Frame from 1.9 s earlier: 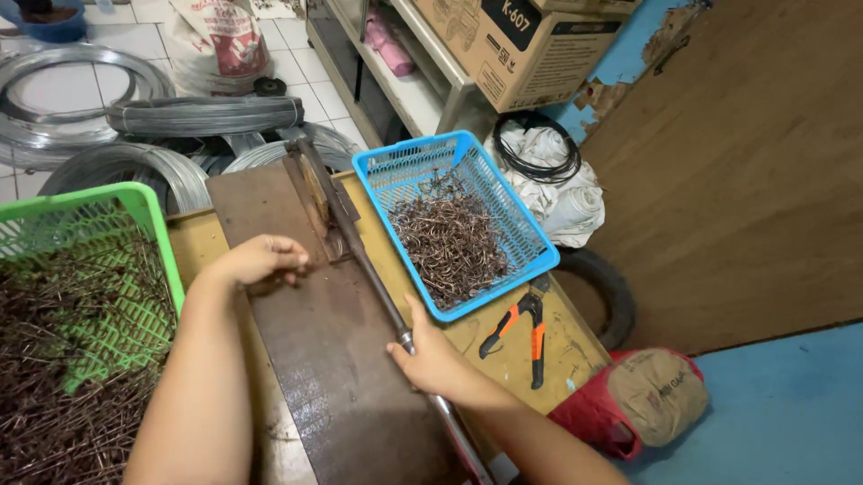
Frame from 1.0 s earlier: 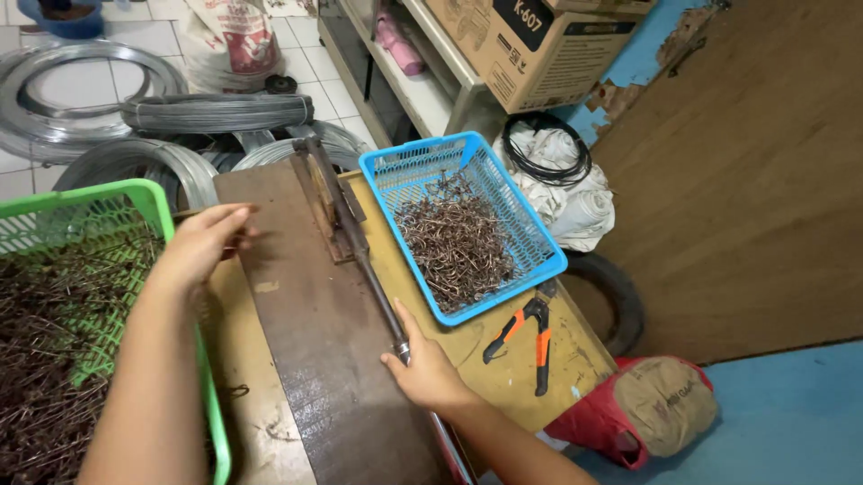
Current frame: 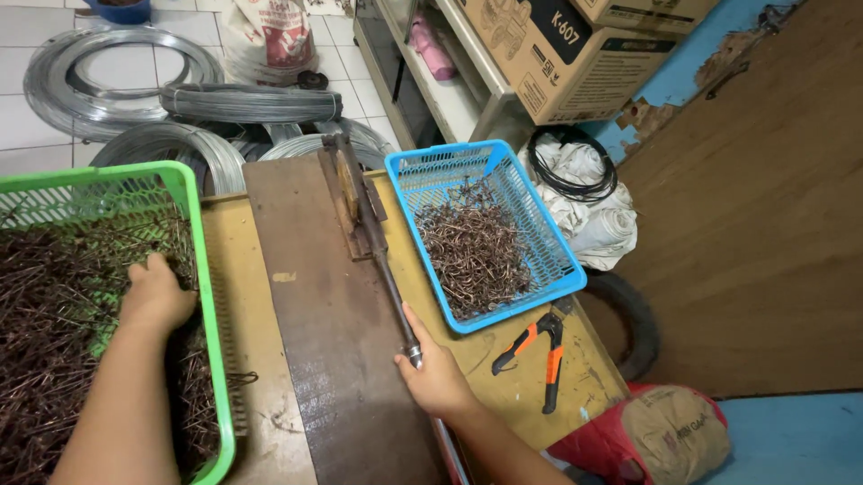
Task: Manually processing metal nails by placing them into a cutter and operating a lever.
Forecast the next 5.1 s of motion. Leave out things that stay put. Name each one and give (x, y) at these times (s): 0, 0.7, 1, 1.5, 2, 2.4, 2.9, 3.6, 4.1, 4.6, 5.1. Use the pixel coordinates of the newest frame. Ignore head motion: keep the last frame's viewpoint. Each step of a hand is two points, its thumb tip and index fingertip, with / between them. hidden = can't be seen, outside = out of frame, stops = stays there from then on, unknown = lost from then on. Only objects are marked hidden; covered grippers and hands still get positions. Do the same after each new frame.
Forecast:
rusty nail: hidden (162, 252) (139, 259) (189, 265) (367, 262) hidden hidden hidden hidden hidden hidden
small bunch of rusty nails: hidden hidden hidden hidden hidden hidden hidden hidden (187, 278) (144, 254) (319, 215)
left hand: (192, 294)/(164, 272) (159, 247)/(163, 259) (125, 235)/(148, 242) (187, 260)/(201, 246) (373, 268)/(369, 274) (312, 208)/(345, 192) (166, 303)/(139, 278) (197, 291)/(191, 292) (193, 293)/(193, 289) (155, 253)/(149, 246) (306, 218)/(308, 218)

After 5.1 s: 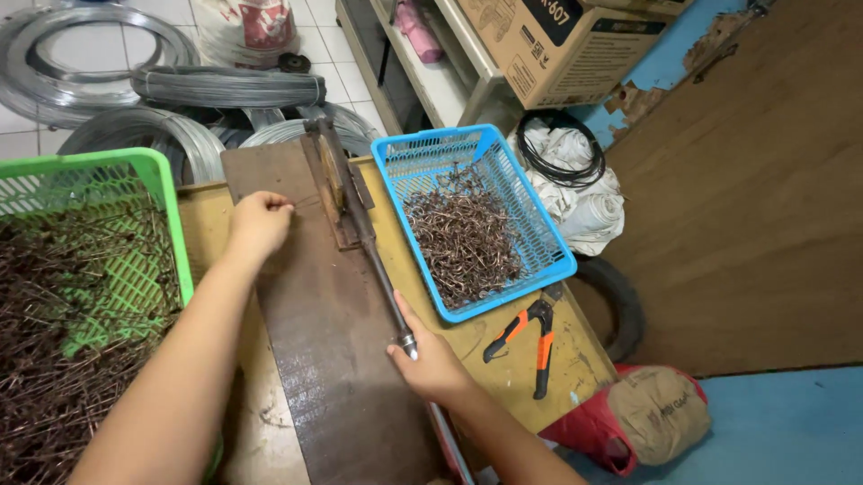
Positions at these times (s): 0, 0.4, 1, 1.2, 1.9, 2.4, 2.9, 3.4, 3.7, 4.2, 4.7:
long metal cutter lever: (398, 322) (405, 303) (404, 315) (405, 315) (403, 314) (405, 315) (405, 312) (402, 313) stops
small bunch of rusty nails: (302, 203) (316, 206) (329, 197) (329, 197) (336, 200) (329, 200) (329, 204) (331, 202) (334, 202) (342, 201) (342, 201)
left hand: (288, 207)/(291, 206) (304, 211)/(308, 213) (324, 198)/(324, 195) (325, 197)/(325, 192) (332, 198)/(320, 188) (318, 192)/(305, 190) (319, 202)/(321, 205) (323, 201)/(324, 202) (342, 177)/(342, 159) (441, 266)/(461, 228) (438, 265)/(462, 234)
right hand: (392, 348)/(396, 291) (397, 331)/(396, 272) (395, 340)/(399, 284) (397, 340)/(399, 282) (395, 339)/(397, 282) (394, 342)/(401, 283) (397, 337)/(403, 286) (395, 338)/(401, 283) (397, 339)/(399, 287) (393, 347)/(402, 335) (401, 346)/(406, 334)

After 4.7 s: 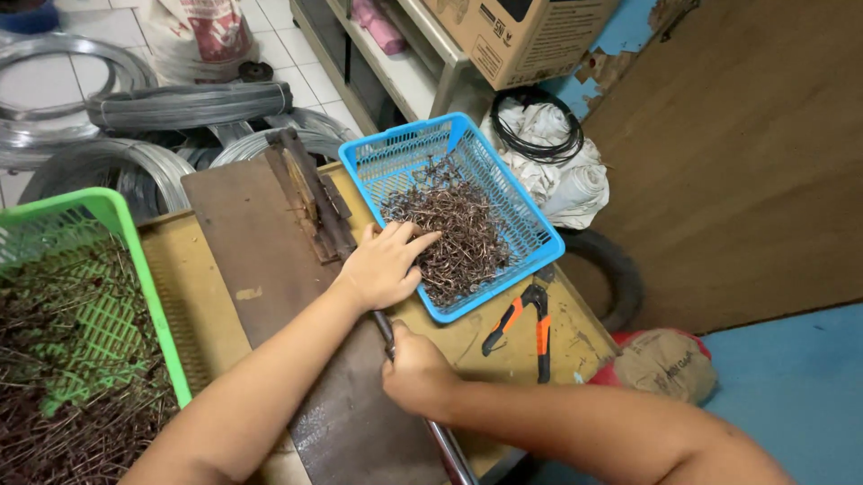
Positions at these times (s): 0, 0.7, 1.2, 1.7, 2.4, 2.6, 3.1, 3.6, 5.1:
long metal cutter lever: (386, 331) (388, 331) (385, 327) (384, 325) (387, 332) (386, 334) (396, 308) (399, 320) (385, 334)
small bunch of rusty nails: (307, 216) (307, 216) (302, 213) (296, 212) (301, 213) (298, 214) (304, 220) (318, 257) hidden
left hand: (417, 269)/(438, 233) (421, 271)/(433, 227) (297, 220)/(285, 202) (281, 219)/(290, 207) (289, 216)/(292, 210) (289, 214)/(291, 211) (293, 219)/(296, 216) (309, 257)/(316, 255) (111, 296)/(73, 263)
right hand: (389, 359)/(394, 345) (390, 356)/(394, 342) (387, 357)/(389, 314) (379, 352)/(389, 300) (381, 358)/(389, 310) (378, 366)/(385, 314) (382, 334)/(393, 272) (388, 348)/(397, 287) (377, 354)/(377, 297)

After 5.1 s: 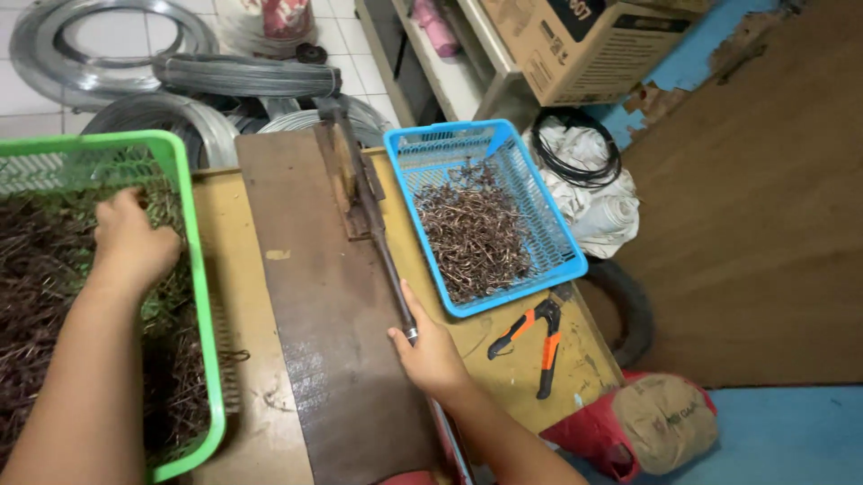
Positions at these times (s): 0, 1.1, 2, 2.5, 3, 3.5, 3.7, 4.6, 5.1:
long metal cutter lever: (405, 315) (406, 312) (406, 314) (405, 315) (407, 295) (411, 285) (414, 288) (414, 300) (409, 307)
small bunch of rusty nails: hidden hidden (164, 231) (219, 219) (293, 187) (320, 185) (327, 189) (330, 190) (340, 193)
left hand: (163, 232)/(134, 196) (198, 275)/(168, 272) (148, 206)/(141, 206) (194, 213)/(194, 207) (272, 180)/(268, 182) (299, 179)/(296, 182) (316, 174)/(312, 179) (317, 182)/(313, 188) (334, 185)/(330, 188)
right hand: (394, 333)/(402, 279) (395, 331)/(403, 280) (394, 331)/(403, 281) (392, 332)/(402, 280) (396, 325)/(398, 263) (400, 308)/(401, 251) (402, 310)/(403, 252) (403, 327)/(404, 269) (400, 331)/(401, 273)

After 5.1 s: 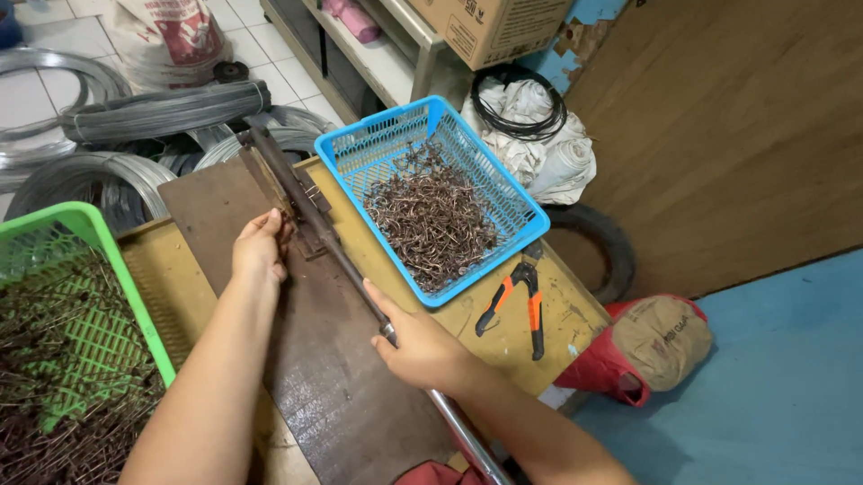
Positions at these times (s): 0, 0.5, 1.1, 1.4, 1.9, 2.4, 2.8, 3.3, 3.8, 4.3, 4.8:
left hand: (279, 207)/(276, 211) (279, 207)/(277, 212) (281, 206)/(278, 210) (279, 205)/(277, 210) (281, 206)/(274, 210) (408, 246)/(413, 207) (411, 252)/(416, 210) (414, 256)/(420, 213) (417, 255)/(415, 202) stops
right hand: (375, 344)/(363, 285) (371, 344)/(364, 284) (377, 343)/(366, 286) (378, 345)/(365, 286) (378, 344)/(366, 284) (377, 339)/(366, 281) (363, 350)/(389, 333) (383, 342)/(387, 331) (385, 338)/(385, 329) (385, 339)/(381, 328) (390, 335)/(377, 304)

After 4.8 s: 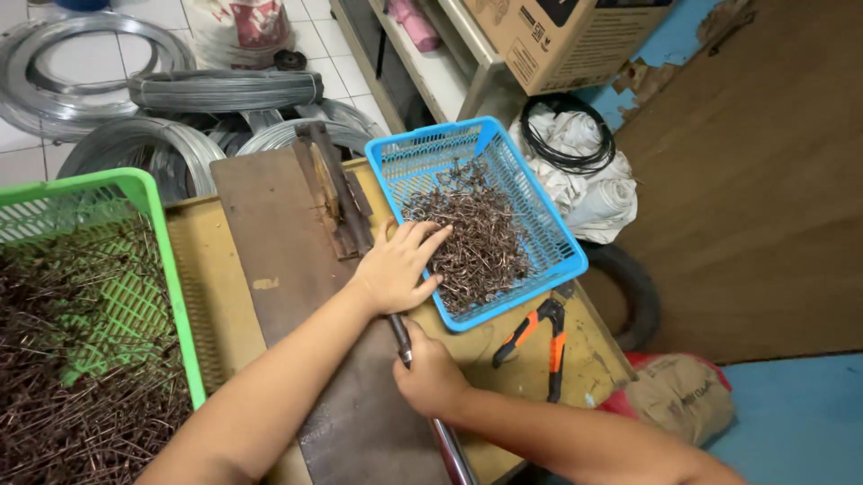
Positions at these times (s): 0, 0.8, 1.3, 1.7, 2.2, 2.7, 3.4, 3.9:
long metal cutter lever: (399, 331) (396, 335) (409, 315) (407, 337) (399, 335) stops
small bunch of rusty nails: (328, 209) (316, 213) (324, 221) (328, 261) hidden hidden hidden hidden
left hand: (442, 280)/(449, 227) (305, 211)/(310, 211) (318, 223)/(321, 220) (317, 263)/(320, 259) (346, 220)/(374, 228) (284, 217)/(285, 211) (166, 302)/(151, 301) (164, 303)/(153, 306)
right hand: (403, 358)/(395, 322) (385, 361)/(396, 300) (393, 341)/(411, 262) (396, 365)/(410, 295) (388, 357)/(401, 300) (386, 359)/(390, 298) stops

